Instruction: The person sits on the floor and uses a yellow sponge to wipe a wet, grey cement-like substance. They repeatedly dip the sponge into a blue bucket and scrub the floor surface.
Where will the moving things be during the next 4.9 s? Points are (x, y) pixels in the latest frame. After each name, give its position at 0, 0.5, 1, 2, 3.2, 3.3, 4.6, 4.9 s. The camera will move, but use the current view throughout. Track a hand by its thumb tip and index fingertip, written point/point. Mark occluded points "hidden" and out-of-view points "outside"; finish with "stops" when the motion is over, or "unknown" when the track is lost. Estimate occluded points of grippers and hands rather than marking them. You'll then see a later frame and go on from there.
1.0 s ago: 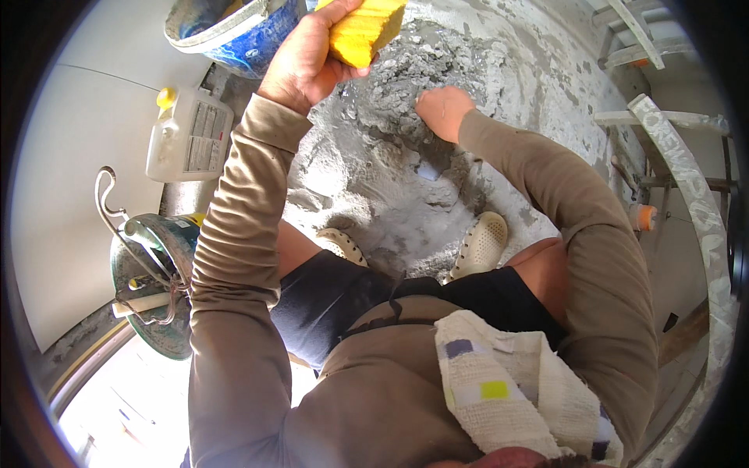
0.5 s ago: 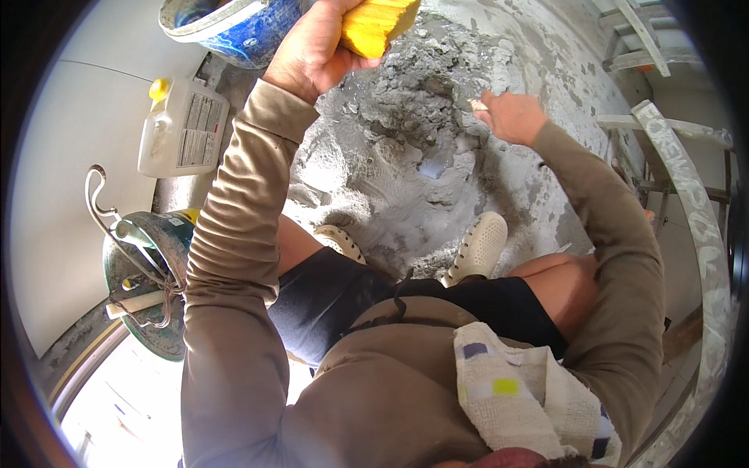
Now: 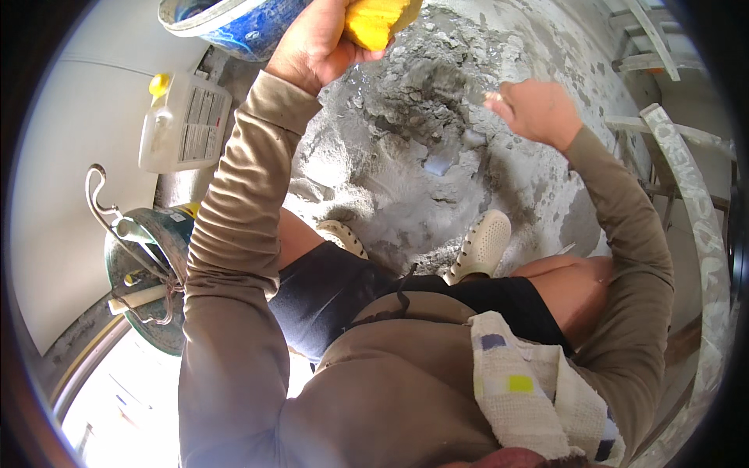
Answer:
yellow sponge: (380, 20) (370, 23) (400, 29) (393, 26) (374, 9) (365, 7) outside outside
wooden-handled trowel: (485, 96) (461, 90) (455, 106) (497, 105) (492, 77) (483, 69) (477, 48) (436, 58)
left hand: outside outside outside outside/(402, 7) outside outside outside outside
right hand: (492, 103)/(514, 105) (482, 101)/(505, 101) (468, 107)/(486, 105) (504, 113)/(515, 109) (502, 87)/(515, 88) (492, 76)/(500, 73) (496, 54)/(496, 49) (459, 74)/(458, 68)

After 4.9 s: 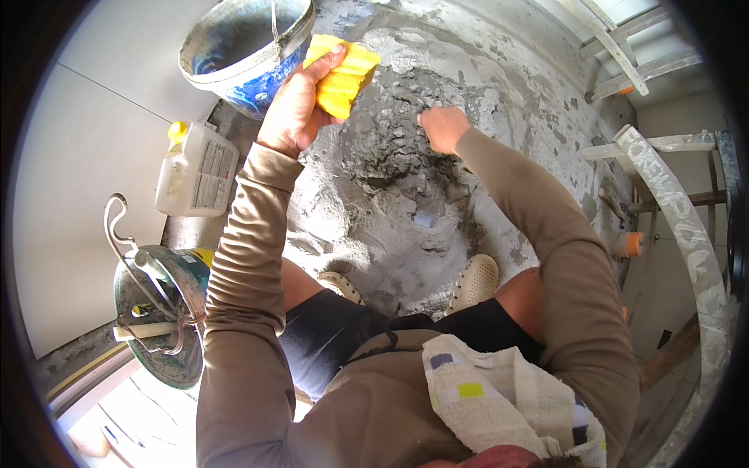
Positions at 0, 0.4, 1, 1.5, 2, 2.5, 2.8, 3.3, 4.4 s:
yellow sponge: (344, 75) (342, 71) (352, 74) (347, 60) (246, 13) (261, 68) (260, 50) (294, 15) (466, 61)
wooden-handled trowel: (419, 121) (466, 142) (482, 123) (460, 125) (461, 121) (458, 128) (465, 135) (456, 137) hidden
left hand: (339, 45)/(350, 55) (338, 48)/(348, 60) (348, 50)/(355, 60) (339, 32)/(349, 39) outside/(246, 8) (267, 76)/(261, 66) (263, 41)/(258, 40) (307, 3)/(294, 5) (485, 62)/(474, 59)
right hand: (440, 133)/(439, 128) (488, 150)/(484, 142) (497, 124)/(498, 121) (470, 137)/(471, 130) (473, 120)/(473, 117) (467, 132)/(472, 132) (477, 144)/(476, 141) (461, 156)/(459, 154) (446, 145)/(442, 143)

